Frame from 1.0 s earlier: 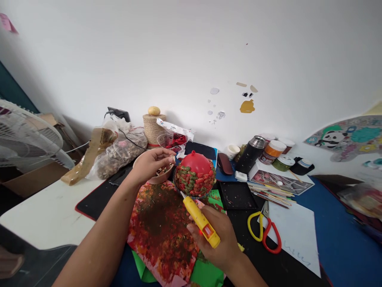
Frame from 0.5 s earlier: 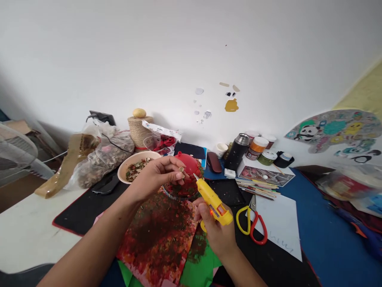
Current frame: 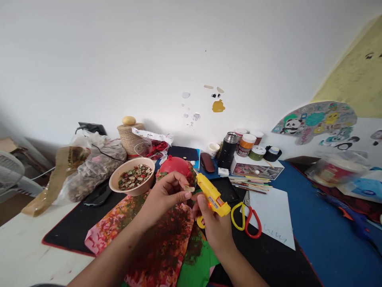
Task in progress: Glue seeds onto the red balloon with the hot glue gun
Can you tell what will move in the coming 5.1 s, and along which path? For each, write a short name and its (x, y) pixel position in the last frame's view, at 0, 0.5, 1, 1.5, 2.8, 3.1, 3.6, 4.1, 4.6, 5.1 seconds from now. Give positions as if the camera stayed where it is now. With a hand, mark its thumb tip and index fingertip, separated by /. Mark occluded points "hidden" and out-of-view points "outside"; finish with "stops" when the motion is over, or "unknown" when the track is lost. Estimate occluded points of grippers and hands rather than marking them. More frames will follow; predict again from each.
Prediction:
yellow hot glue gun: (212, 195) (211, 195) (207, 200) (212, 196) (223, 190) (218, 194) (204, 203) stops
small green seed: (191, 190) (191, 199) (190, 199) (183, 190) hidden (171, 175) (175, 177) stops
left hand: (194, 195)/(185, 189) (200, 204)/(190, 200) (192, 200)/(187, 203) (183, 191)/(185, 186) (190, 246)/(208, 220) (168, 177)/(169, 172) (175, 179)/(174, 176) (177, 181)/(175, 178) (180, 183)/(178, 179) (180, 183)/(178, 180)
right hand: (199, 194)/(191, 205) (194, 194)/(191, 200) (193, 198)/(192, 203) (199, 197)/(190, 196) (220, 186)/(201, 184) (210, 194)/(196, 195) (192, 206)/(183, 211) (190, 206)/(185, 218) (190, 206)/(185, 219) (189, 206)/(187, 221)

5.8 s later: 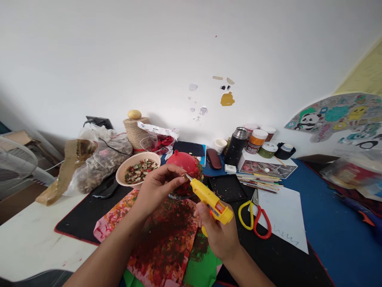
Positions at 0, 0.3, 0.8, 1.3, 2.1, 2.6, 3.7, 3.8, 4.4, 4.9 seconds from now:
yellow hot glue gun: (211, 201) (211, 200) (210, 200) (209, 200) (206, 201) (206, 202) (223, 195) (223, 195) (218, 196) (214, 198)
small green seed: (184, 175) (183, 175) (182, 174) (182, 174) (181, 172) (180, 173) (173, 166) (175, 167) hidden hidden
left hand: (187, 178)/(183, 175) (187, 178)/(183, 174) (185, 177)/(181, 173) (184, 176)/(180, 172) (183, 175)/(178, 171) (183, 174)/(178, 171) (173, 164)/(175, 166) (173, 165)/(177, 167) (178, 167)/(179, 169) (177, 166)/(177, 167)
right hand: (197, 203)/(195, 216) (197, 201)/(196, 217) (196, 201)/(196, 216) (196, 202)/(196, 218) (193, 203)/(194, 219) (191, 204)/(190, 218) (210, 194)/(201, 207) (209, 196)/(200, 207) (205, 197)/(197, 209) (200, 200)/(196, 211)

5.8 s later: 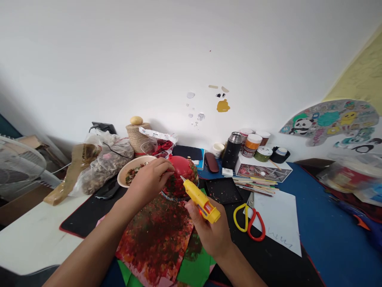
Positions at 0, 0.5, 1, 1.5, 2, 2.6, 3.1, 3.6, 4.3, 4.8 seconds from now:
yellow hot glue gun: (201, 200) (202, 201) (207, 202) (205, 207) (201, 205) (193, 209) (189, 213) (188, 215) (190, 208) (191, 223)
left hand: (171, 170)/(174, 173) (174, 172)/(176, 174) (143, 152)/(146, 156) (150, 169)/(155, 166) (152, 167)/(154, 170) (144, 165)/(146, 168) (146, 167)/(148, 168) (147, 165)/(147, 168) (151, 162)/(150, 162) (153, 166)/(160, 163)
right hand: (189, 203)/(187, 212) (188, 202)/(187, 213) (191, 204)/(187, 206) (189, 209)/(185, 209) (188, 206)/(184, 208) (181, 210)/(178, 212) (177, 213)/(174, 215) (176, 216)/(174, 218) (178, 210)/(175, 211) (179, 223)/(179, 225)

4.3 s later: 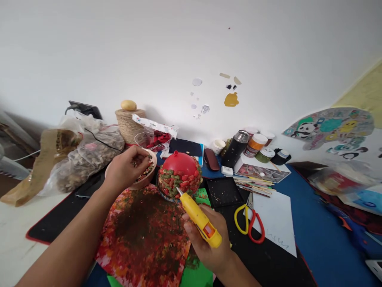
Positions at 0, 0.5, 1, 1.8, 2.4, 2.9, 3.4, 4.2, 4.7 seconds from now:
yellow hot glue gun: (200, 219) (197, 231) (206, 223) (223, 208) (212, 190) (215, 192) (211, 191) (226, 192) (229, 191)
small green seed: (150, 158) (160, 162) (153, 155) (198, 200) (191, 190) (198, 191) (196, 194) (196, 201) (202, 225)
left hand: (148, 158)/(146, 158) (153, 165)/(162, 162) (148, 158)/(151, 159) (198, 199)/(200, 198) (197, 189)/(192, 187) (202, 192)/(196, 192) (200, 197)/(200, 191) (199, 207)/(199, 201) (206, 234)/(209, 231)
right hand: (188, 224)/(181, 221) (184, 235)/(181, 232) unknown

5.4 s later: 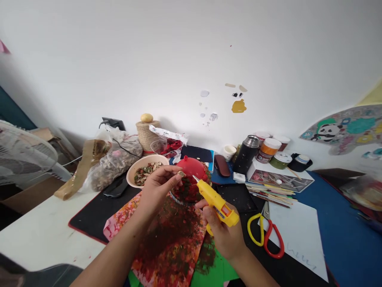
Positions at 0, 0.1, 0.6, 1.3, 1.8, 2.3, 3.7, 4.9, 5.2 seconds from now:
yellow hot glue gun: (217, 203) (218, 203) (212, 205) (213, 205) (212, 205) (212, 205) (209, 205) (234, 193) (237, 193)
small green seed: (181, 174) (182, 175) (186, 179) (188, 181) (187, 181) (186, 180) (185, 179) (163, 167) (198, 177)
left hand: (182, 175)/(180, 171) (184, 176)/(181, 173) (190, 181)/(184, 179) (190, 185)/(184, 181) (190, 184)/(184, 181) (189, 183)/(183, 179) (188, 182)/(182, 179) (162, 166)/(157, 164) (197, 176)/(196, 177)
right hand: (204, 206)/(195, 207) (204, 206)/(196, 208) (200, 206)/(195, 218) (200, 206)/(198, 220) (200, 205)/(199, 220) (200, 205)/(200, 221) (197, 206)/(199, 222) (226, 190)/(214, 201) (228, 190)/(214, 200)

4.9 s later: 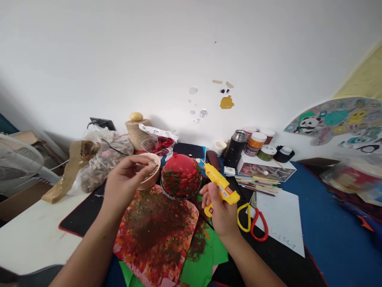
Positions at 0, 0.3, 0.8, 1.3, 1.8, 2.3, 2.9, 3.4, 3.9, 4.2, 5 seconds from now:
yellow hot glue gun: (220, 185) (222, 184) (218, 186) (215, 187) (212, 189) (212, 189) (207, 191) stops
small green seed: (152, 164) (187, 172) hidden hidden hidden hidden hidden hidden hidden hidden hidden
left hand: (150, 163)/(146, 162) (185, 171)/(185, 172) (187, 170)/(186, 170) (189, 172)/(191, 171) (188, 170)/(192, 172) (185, 169)/(187, 171) (184, 170)/(187, 175) (184, 169)/(186, 175) (182, 168)/(185, 172) (182, 168)/(184, 171) (182, 168)/(184, 168)
right hand: (211, 182)/(202, 194) (213, 182)/(202, 193) (207, 185)/(197, 192) (203, 188)/(195, 195) (199, 190)/(194, 200) (199, 190)/(194, 199) (195, 193)/(193, 203) stops

